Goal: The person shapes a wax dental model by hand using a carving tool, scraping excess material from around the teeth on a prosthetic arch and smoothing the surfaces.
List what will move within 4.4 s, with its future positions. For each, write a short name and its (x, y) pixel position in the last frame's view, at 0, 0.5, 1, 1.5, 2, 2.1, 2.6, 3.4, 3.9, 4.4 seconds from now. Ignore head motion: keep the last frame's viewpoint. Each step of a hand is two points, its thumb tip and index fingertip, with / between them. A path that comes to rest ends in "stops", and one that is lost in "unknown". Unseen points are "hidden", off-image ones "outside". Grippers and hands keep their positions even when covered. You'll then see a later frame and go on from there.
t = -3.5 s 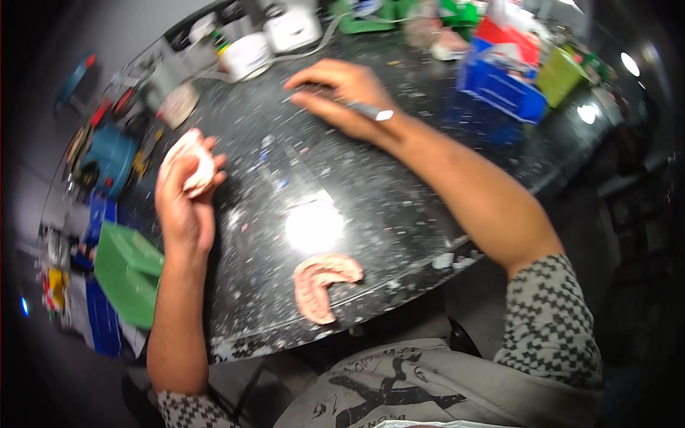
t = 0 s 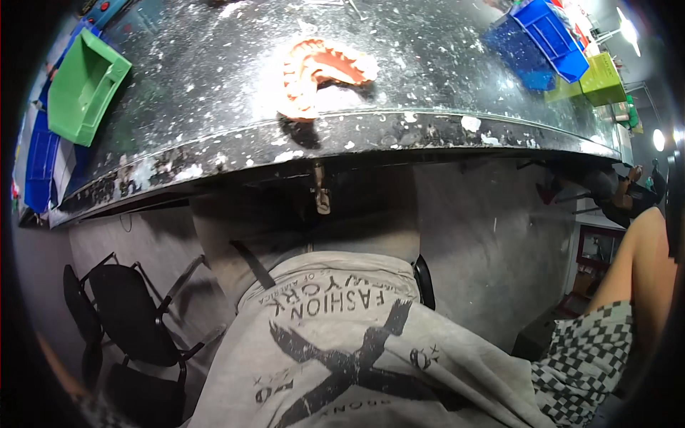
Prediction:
left hand: (272, 339)/(263, 294) (258, 300)/(252, 237) outside outside outside outside outside outside outside outside

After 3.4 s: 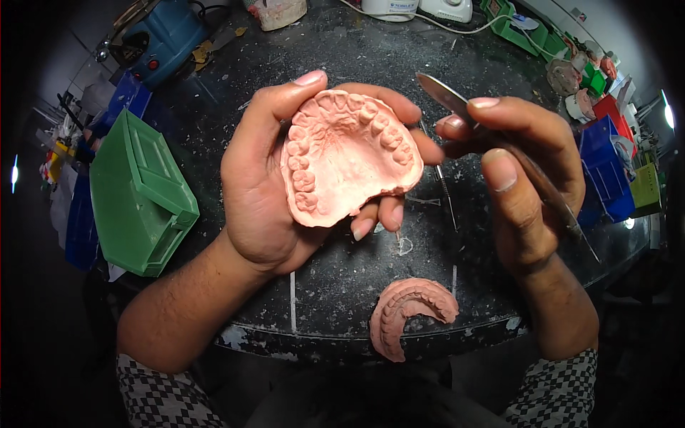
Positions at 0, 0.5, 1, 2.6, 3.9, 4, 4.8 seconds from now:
pink upper dental cast with full palate: (348, 156) (361, 103) (364, 104) (347, 138) (344, 154) stops
wooden-handled wax carving knife: (516, 157) (504, 154) (514, 168) (524, 185) (466, 239) (466, 239) (477, 233)
left hand: (300, 63)/(411, 107) (277, 77)/(361, 60) (313, 76)/(348, 53) (297, 106)/(343, 76) (355, 99)/(367, 142) (351, 97)/(367, 138) (348, 91)/(361, 136)
right hand: (501, 163)/(484, 89) (477, 158)/(475, 88) (479, 171)/(475, 111) (501, 195)/(490, 129) (418, 221)/(418, 196) stops

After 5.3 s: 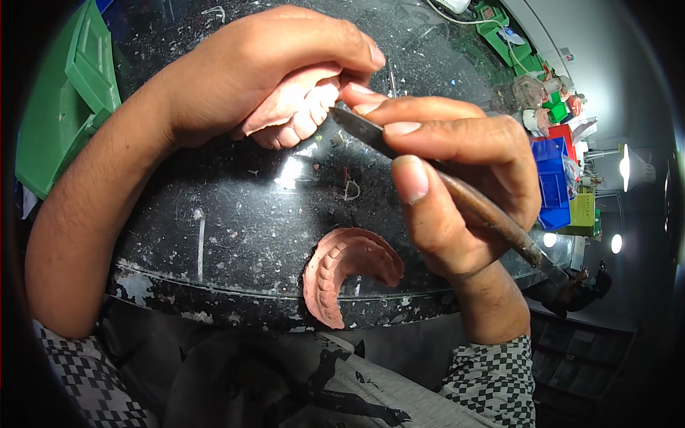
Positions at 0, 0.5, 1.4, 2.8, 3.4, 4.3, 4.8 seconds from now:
wooden-handled wax carving knife: (452, 186) (443, 189) (449, 191) (448, 187) (452, 183) (446, 183) (469, 176)
left hand: (369, 31)/(325, 89) (369, 58)/(322, 101) (353, 40)/(322, 83) (359, 40)/(328, 81) (356, 40)/(330, 84) (351, 39)/(326, 81) (359, 15)/(329, 83)
right hand: (397, 166)/(406, 137) (387, 161)/(388, 139) (388, 153)/(391, 128) (388, 154)/(394, 132) (382, 160)/(387, 127) (388, 155)/(388, 125) (414, 138)/(419, 114)

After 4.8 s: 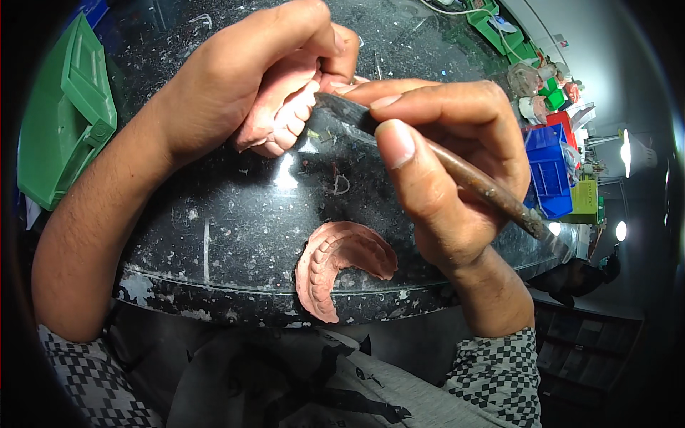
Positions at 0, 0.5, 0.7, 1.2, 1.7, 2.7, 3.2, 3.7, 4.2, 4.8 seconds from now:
pink upper dental cast with full palate: (280, 105) (282, 112) (282, 112) (281, 105) (285, 107) (283, 108) (286, 65) (290, 28) (296, 66) (305, 89)
wooden-handled wax carving knife: (449, 165) (435, 177) (432, 175) (434, 172) (432, 173) (432, 163) (504, 147) (549, 99) (523, 101) (474, 92)
left hand: (330, 13)/(307, 83) (338, 28)/(303, 96) (336, 27)/(301, 98) (331, 21)/(302, 86) (331, 20)/(303, 88) (328, 17)/(297, 87) (348, 15)/(349, 37) outside outside/(366, 37) (307, 17)/(369, 76)
right hand: (389, 130)/(393, 105) (366, 148)/(372, 126) (362, 153)/(370, 129) (363, 154)/(362, 127) (363, 148)/(368, 120) (367, 147)/(365, 119) (474, 110)/(468, 43) (510, 84)/(479, 59) (552, 101)/(464, 80) (420, 79)/(430, 32)

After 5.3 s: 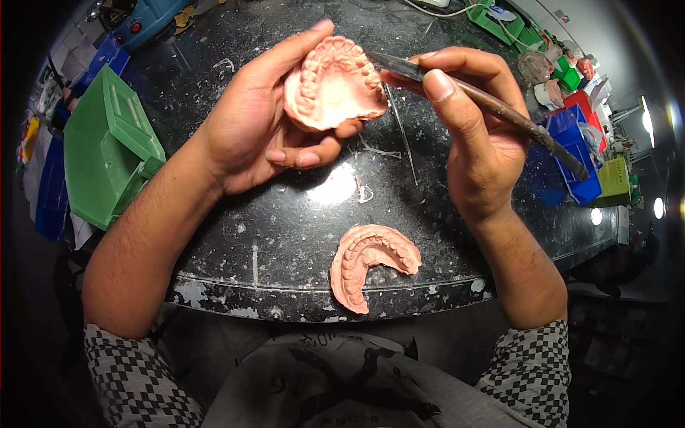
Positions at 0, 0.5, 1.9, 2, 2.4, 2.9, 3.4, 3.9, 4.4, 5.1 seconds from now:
wooden-handled wax carving knife: (482, 101) (475, 119) (431, 159) (431, 158) (434, 159) (432, 168) (436, 168) (439, 162) (440, 160) (442, 151)
left hand: (312, 29)/(380, 93) (305, 18)/(369, 73) (321, 20)/(374, 84) (322, 21)/(373, 87) (315, 26)/(377, 74) (313, 24)/(362, 86) (306, 28)/(366, 70) (308, 26)/(361, 83) (310, 35)/(369, 76) (308, 38)/(365, 84)
right hand: (439, 84)/(427, 61) (420, 109)/(422, 72) (372, 148)/(366, 120) (372, 146)/(365, 118) (377, 142)/(367, 119) (378, 147)/(359, 126) (372, 141)/(355, 127) (379, 147)/(360, 125) (386, 147)/(359, 121) (396, 136)/(369, 110)

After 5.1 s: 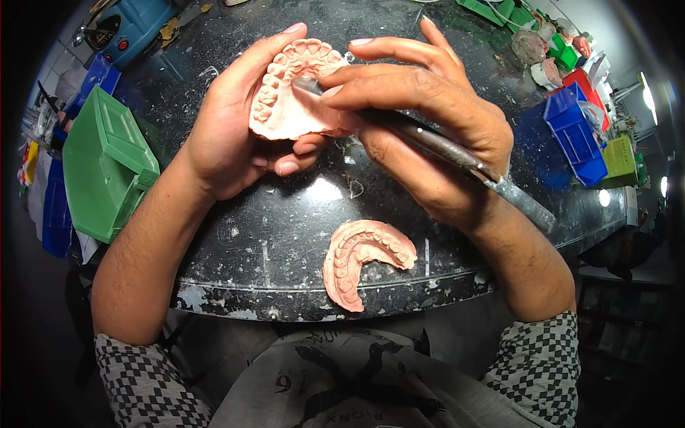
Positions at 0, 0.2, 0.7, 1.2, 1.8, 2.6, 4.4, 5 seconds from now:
pink upper dental cast with full palate: (301, 90) (302, 90) (306, 85) (310, 78) (310, 76) (311, 76) (323, 95) (326, 96)
wooden-handled wax carving knife: (426, 139) (430, 134) (435, 126) (441, 121) (444, 118) (451, 119) (463, 110) (463, 112)
left hand: (279, 37)/(341, 77) (284, 31)/(346, 77) (282, 27)/(353, 73) (277, 28)/(353, 76) (276, 26)/(355, 75) (276, 28)/(354, 71) (277, 39)/(368, 69) (289, 50)/(367, 70)
right hand: (377, 128)/(342, 104) (378, 124)/(345, 97) (368, 108)/(356, 84) (368, 100)/(364, 74) (368, 100)/(363, 78) (371, 103)/(373, 87) (387, 80)/(389, 66) (380, 83)/(388, 72)

